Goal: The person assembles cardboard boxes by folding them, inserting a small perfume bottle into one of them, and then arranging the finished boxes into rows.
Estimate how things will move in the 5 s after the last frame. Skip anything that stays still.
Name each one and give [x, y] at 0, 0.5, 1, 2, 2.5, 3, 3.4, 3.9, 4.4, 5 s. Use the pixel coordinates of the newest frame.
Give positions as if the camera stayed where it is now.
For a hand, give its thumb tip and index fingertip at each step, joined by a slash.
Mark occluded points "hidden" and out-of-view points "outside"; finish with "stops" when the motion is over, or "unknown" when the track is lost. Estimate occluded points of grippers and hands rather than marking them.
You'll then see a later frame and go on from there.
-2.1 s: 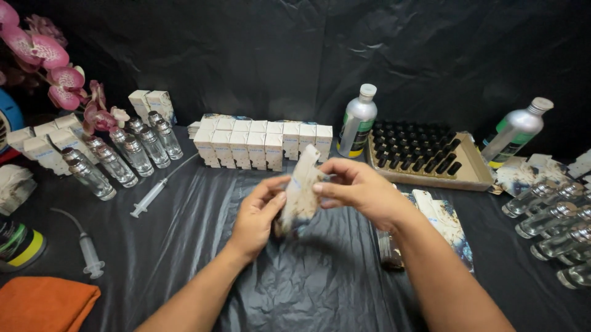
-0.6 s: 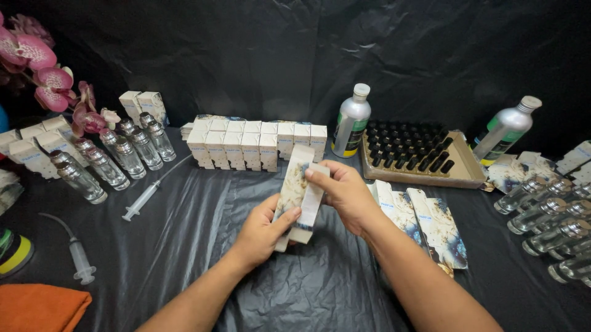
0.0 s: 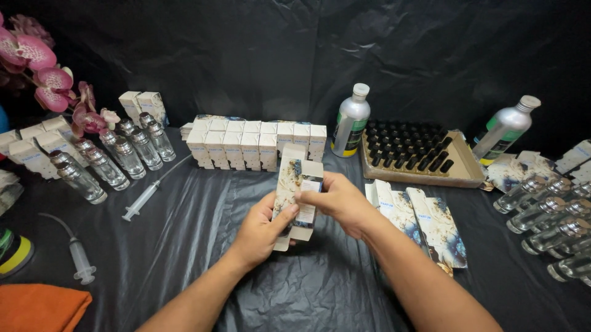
small printed cardboard perfume box: [297, 197] [294, 203] [290, 204] [295, 174] [282, 203] [299, 179] [304, 190] [307, 191] [310, 197] [302, 202]
left hand: [299, 205]/[301, 198] [295, 201]/[295, 199] [293, 204]/[292, 203] [278, 191]/[271, 186] [271, 186]/[259, 163] [290, 199]/[291, 200] [295, 209]/[297, 214] [292, 210]/[293, 213] [300, 217]/[298, 222] [290, 202]/[283, 204]
right hand: [289, 196]/[291, 189] [295, 186]/[297, 182] [295, 188]/[299, 184] [313, 169]/[316, 164] [289, 233]/[286, 220] [290, 202]/[289, 191] [295, 191]/[297, 183] [295, 190]/[295, 180] [312, 171]/[313, 165] [307, 173]/[312, 153]

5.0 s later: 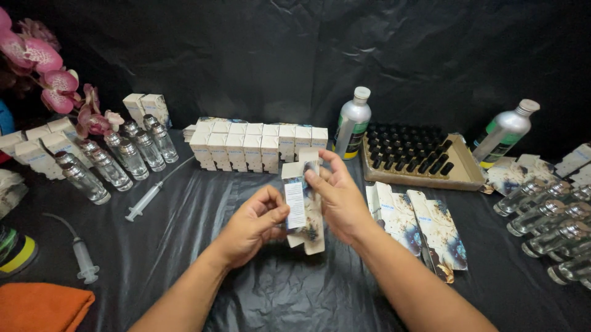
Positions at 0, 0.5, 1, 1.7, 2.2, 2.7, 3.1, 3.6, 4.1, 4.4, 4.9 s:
small printed cardboard perfume box: [304, 203] [295, 202] [299, 214] [313, 233] [305, 231] [305, 232] [307, 233] [307, 233] [306, 232] [304, 230] [302, 223]
left hand: [291, 203]/[285, 205] [291, 213]/[276, 167] [295, 221]/[290, 178] [310, 238]/[309, 201] [303, 235]/[303, 200] [301, 235]/[304, 200] [304, 238]/[305, 203] [303, 237]/[305, 202] [303, 237]/[305, 202] [301, 233]/[301, 197] [297, 225]/[295, 190]
right hand: [309, 174]/[313, 154] [303, 179]/[303, 157] [295, 203]/[296, 185] [299, 182]/[305, 172] [311, 181]/[304, 173] [304, 181]/[301, 174] [301, 184]/[301, 177] [303, 181]/[301, 174] [314, 183]/[301, 175] [319, 185]/[299, 175] [310, 189]/[294, 183]

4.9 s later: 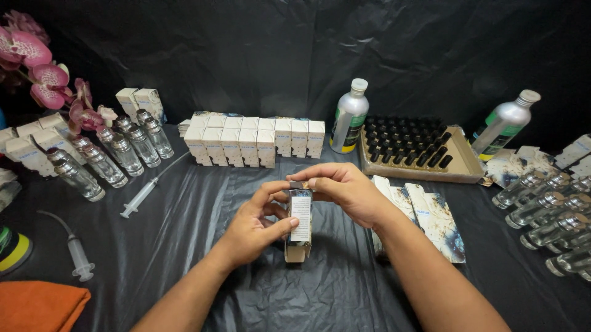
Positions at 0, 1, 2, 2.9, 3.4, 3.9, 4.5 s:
small printed cardboard perfume box: [299, 219] [284, 195] [298, 212] [306, 226] stops
left hand: [294, 221]/[292, 186] [276, 191]/[270, 168] [295, 212]/[292, 176] [303, 225]/[306, 198] stops
right hand: [307, 184]/[291, 179] [292, 221]/[287, 180] [304, 174]/[298, 181] [305, 163]/[299, 171] [297, 182]/[297, 171] [302, 180]/[295, 168] [297, 177]/[295, 169]

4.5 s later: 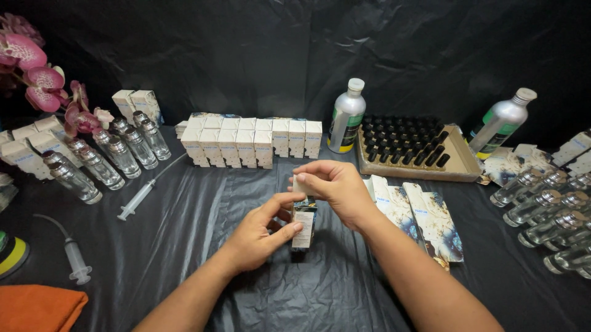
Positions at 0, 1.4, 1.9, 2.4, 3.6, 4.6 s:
small printed cardboard perfume box: [303, 228] [294, 225] [290, 218] [289, 213] [280, 202] [289, 203]
small perfume bottle with black cap: [440, 137] [440, 137] [440, 137] [440, 137] [442, 133] [297, 157]
left hand: [298, 225]/[302, 197] [294, 225]/[298, 189] [286, 220]/[280, 179] [284, 214]/[273, 175] [279, 209]/[274, 177] [288, 213]/[281, 178]
right hand: [294, 177]/[292, 169] [292, 200]/[288, 154] [295, 193]/[295, 147] [296, 202]/[300, 145] [439, 135]/[440, 128] [308, 145]/[310, 133]

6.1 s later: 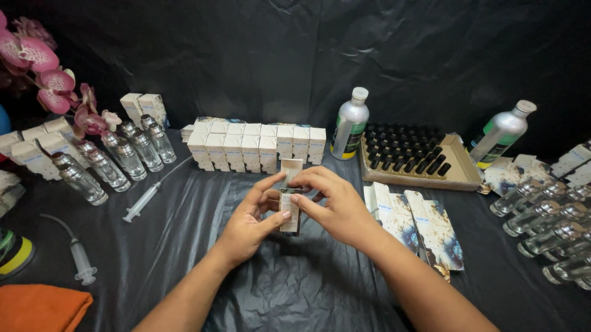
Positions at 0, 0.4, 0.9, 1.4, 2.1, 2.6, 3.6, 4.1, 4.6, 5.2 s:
small printed cardboard perfume box: [290, 209] [290, 212] [295, 217] [292, 215] [291, 207] [289, 198] [290, 184] [295, 179] [291, 161] [289, 156]
left hand: [288, 215]/[282, 174] [289, 216]/[287, 181] [294, 223]/[292, 191] [290, 219]/[280, 185] [283, 203]/[279, 181] [284, 202]/[294, 193] [288, 203]/[278, 198] [283, 200]/[275, 193] [270, 197]/[266, 190] [271, 198]/[267, 191]
right hand: [292, 197]/[289, 184] [294, 202]/[299, 181] [303, 177]/[297, 179] [297, 186]/[294, 181] [296, 196]/[293, 180] [301, 187]/[297, 174] [293, 203]/[302, 158] [296, 195]/[304, 161] [292, 173]/[296, 148] [291, 172]/[300, 152]

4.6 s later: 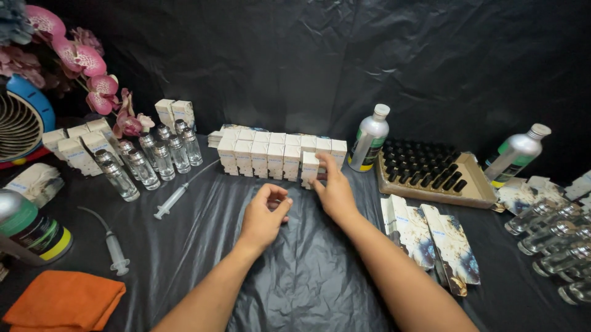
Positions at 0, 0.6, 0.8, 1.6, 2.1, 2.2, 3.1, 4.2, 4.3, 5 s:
left hand: [290, 202]/[285, 195] [291, 203]/[287, 196] [291, 203]/[287, 196] [278, 192]/[275, 186] [233, 176]/[206, 159] [240, 180]/[215, 161] [240, 183]/[217, 162] [224, 167]/[209, 150] [219, 151]/[214, 137] [249, 103]/[245, 131]
right hand: [311, 181]/[316, 157] [309, 180]/[319, 161] [308, 179]/[317, 164] [306, 179]/[315, 167] [307, 179]/[313, 169] [308, 180]/[314, 169] [308, 179]/[312, 169] [309, 181]/[312, 170] [312, 180]/[313, 169] [311, 185]/[314, 174]

